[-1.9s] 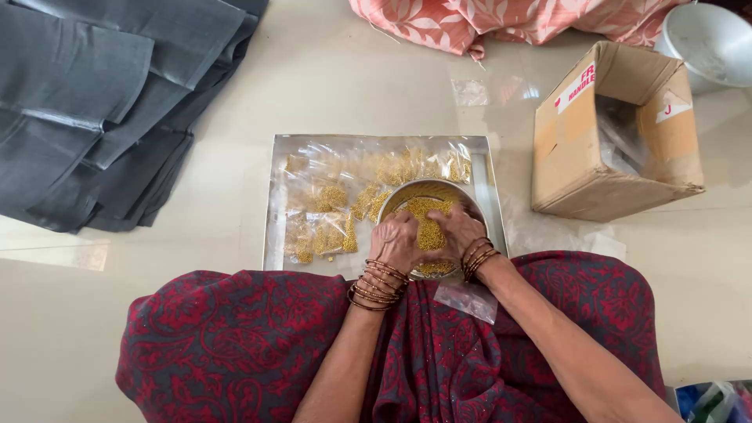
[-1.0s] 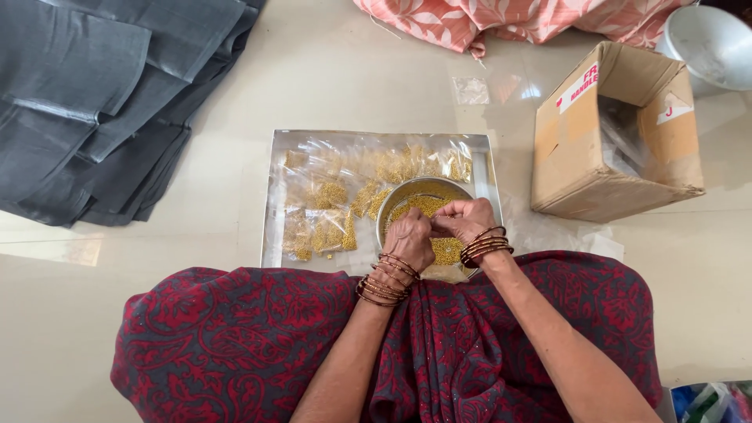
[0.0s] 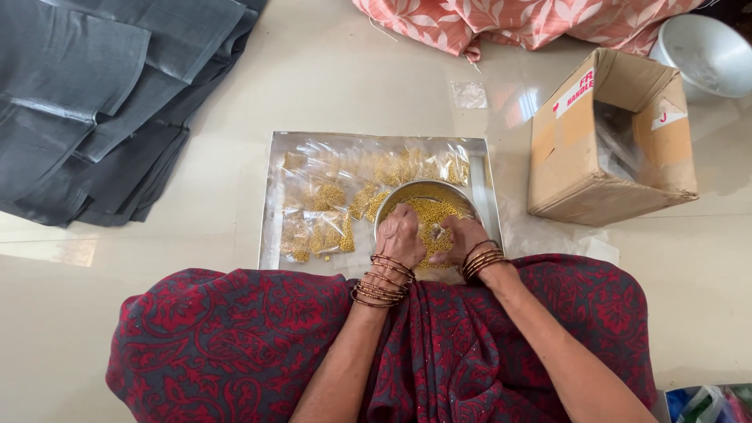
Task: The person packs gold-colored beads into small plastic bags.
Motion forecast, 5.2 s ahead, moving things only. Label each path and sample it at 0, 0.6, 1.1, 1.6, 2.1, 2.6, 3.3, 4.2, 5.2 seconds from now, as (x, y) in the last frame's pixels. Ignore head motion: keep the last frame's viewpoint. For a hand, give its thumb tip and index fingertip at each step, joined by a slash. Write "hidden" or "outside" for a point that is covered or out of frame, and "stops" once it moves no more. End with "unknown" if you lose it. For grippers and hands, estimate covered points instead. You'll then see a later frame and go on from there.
small clear plastic bag: hidden hidden (422, 224) (423, 224) (426, 224) (436, 218) (428, 223) (325, 217) hidden
small clear plastic bag: (439, 275) (439, 275) (439, 275) (439, 275) (439, 275) (439, 275) (439, 275) (424, 279) (427, 249)
left hand: (410, 232)/(413, 219) (424, 240)/(410, 220) (416, 234)/(419, 224) (416, 232)/(418, 218) (429, 221)/(423, 202) (412, 217)/(417, 209) (423, 224)/(418, 220) (337, 224)/(337, 224) (406, 232)/(406, 239)
right hand: (432, 262)/(445, 225) (420, 249)/(424, 242) (426, 217)/(425, 215) (435, 222)/(426, 212) (425, 226)/(429, 221) (448, 227)/(445, 217) (452, 222)/(449, 211) (423, 292)/(425, 269) (450, 246)/(436, 238)

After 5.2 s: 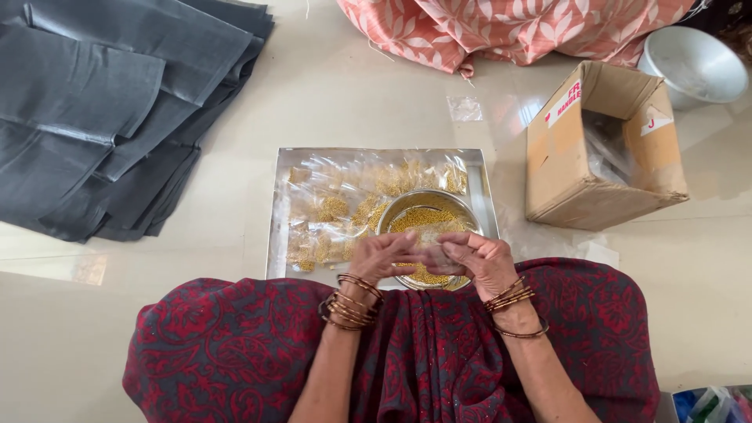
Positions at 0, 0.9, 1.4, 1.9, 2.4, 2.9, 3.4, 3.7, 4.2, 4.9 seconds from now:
left hand: (410, 234)/(410, 241) (419, 235)/(422, 239) (437, 238)/(425, 237) (425, 238)/(417, 240) (415, 238)/(412, 237) (407, 238)/(409, 229) (402, 223)/(411, 223) (422, 233)/(422, 227) (411, 247)/(415, 231) (411, 253)/(423, 245)
right hand: (452, 246)/(438, 240) (453, 248)/(459, 253) (425, 255)/(439, 256) (422, 254)/(421, 248) (418, 255)/(424, 254) (431, 243)/(435, 239) (460, 225)/(463, 219) (449, 244)/(448, 240) (451, 247)/(450, 242) (432, 276)/(418, 257)

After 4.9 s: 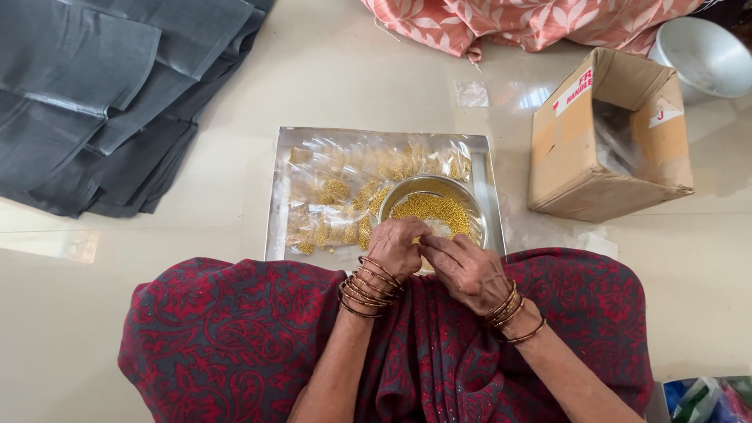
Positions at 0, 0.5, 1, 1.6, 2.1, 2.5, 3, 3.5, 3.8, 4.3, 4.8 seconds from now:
small clear plastic bag: (424, 249) (428, 245) (420, 237) (393, 205) (406, 212) (415, 214) (432, 230) (441, 228) (439, 229) (427, 221) (415, 214)
left hand: (414, 242)/(426, 234) (423, 245)/(427, 236) (415, 236)/(419, 223) (379, 203)/(392, 188) (393, 207)/(404, 196) (399, 214)/(411, 199) (422, 229)/(423, 216) (430, 233)/(434, 224) (432, 233)/(435, 223) (417, 220)/(422, 206) (404, 211)/(411, 196)
right hand: (435, 266)/(422, 246) (433, 264)/(425, 244) (426, 255)/(425, 240) (399, 229)/(399, 205) (420, 238)/(428, 223) (410, 258)/(425, 213) (436, 240)/(439, 239) (441, 222)/(441, 220) (439, 224)/(440, 216) (442, 245)/(450, 229) (406, 251)/(420, 238)

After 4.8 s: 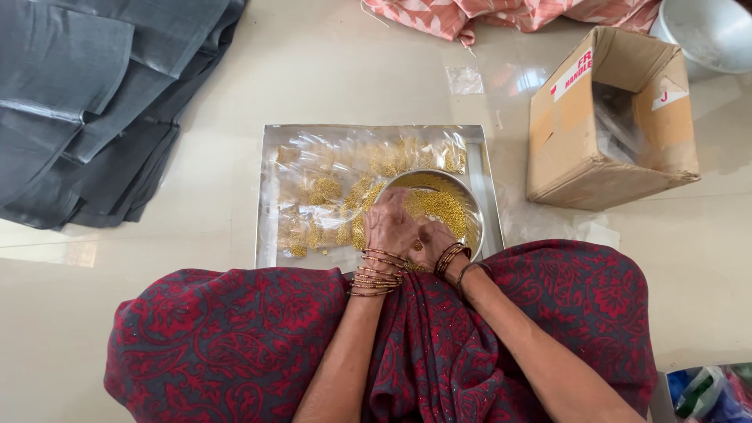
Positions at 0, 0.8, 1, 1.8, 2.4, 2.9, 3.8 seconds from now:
small clear plastic bag: (410, 211) (429, 222) (430, 219) (425, 214) (434, 212) (441, 234) (480, 141)
left hand: (398, 209)/(405, 193) (425, 227)/(426, 217) (421, 226)/(424, 213) (425, 200)/(416, 187) (412, 203)/(416, 206) (438, 232)/(434, 223) (469, 144)/(470, 151)
right hand: (403, 249)/(418, 234) (432, 216)/(429, 211) (444, 213)/(435, 206) (446, 212)/(440, 206) (454, 217)/(454, 204) (458, 228)/(454, 219) (490, 228)/(483, 224)

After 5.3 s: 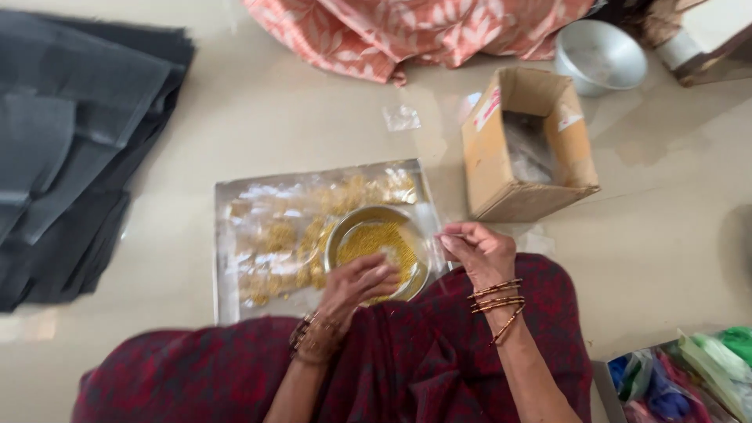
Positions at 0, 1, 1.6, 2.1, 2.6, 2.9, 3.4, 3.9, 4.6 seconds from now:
small clear plastic bag: (430, 253) (387, 275) (393, 264) (390, 263) (374, 260) (373, 261) (367, 261) (368, 252) (370, 270)
left hand: (375, 268)/(385, 257) (375, 269)/(381, 278) (376, 277)/(384, 282) (370, 270)/(374, 274) (375, 269)/(362, 264) (369, 263)/(363, 260) (360, 267)/(358, 263) (367, 286)/(368, 276) (365, 281)/(369, 264)
right hand: (449, 236)/(449, 228) (410, 257)/(402, 261) (412, 263)/(412, 265) (408, 266)/(403, 262) (372, 269)/(387, 274) (369, 277)/(366, 275) (370, 272)/(378, 275) (385, 259)/(387, 276) (382, 294)/(370, 282)

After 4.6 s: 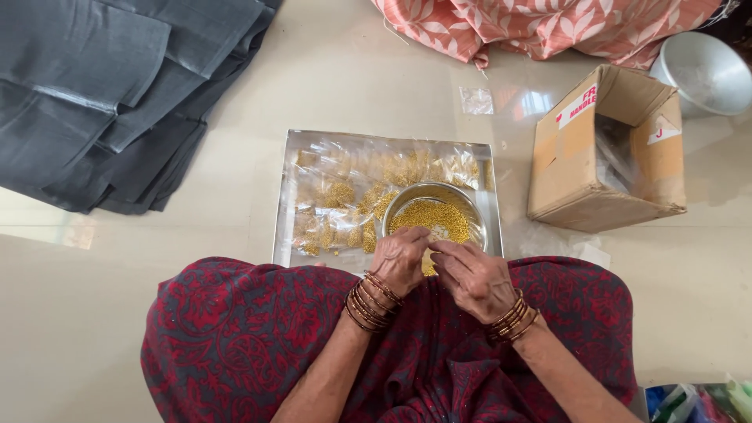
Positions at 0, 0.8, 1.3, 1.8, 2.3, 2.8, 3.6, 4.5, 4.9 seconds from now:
small clear plastic bag: (432, 244) (431, 247) (425, 248) (415, 236) (395, 218) (389, 216) (417, 224) (432, 241) (432, 235)
left hand: (421, 255)/(429, 239) (420, 248)/(432, 236) (414, 250)/(425, 239) (396, 228)/(410, 215) (376, 222)/(387, 203) (373, 219)/(384, 203) (406, 225)/(417, 213) (418, 242)/(421, 235) (423, 243)/(426, 234)
right hand: (442, 270)/(435, 255) (436, 275)/(427, 259) (436, 274)/(428, 262) (449, 249)/(439, 242) (423, 245)/(416, 237) (398, 244)/(396, 235) (424, 253)/(440, 220) (439, 240)/(440, 240) (433, 231)/(434, 225)

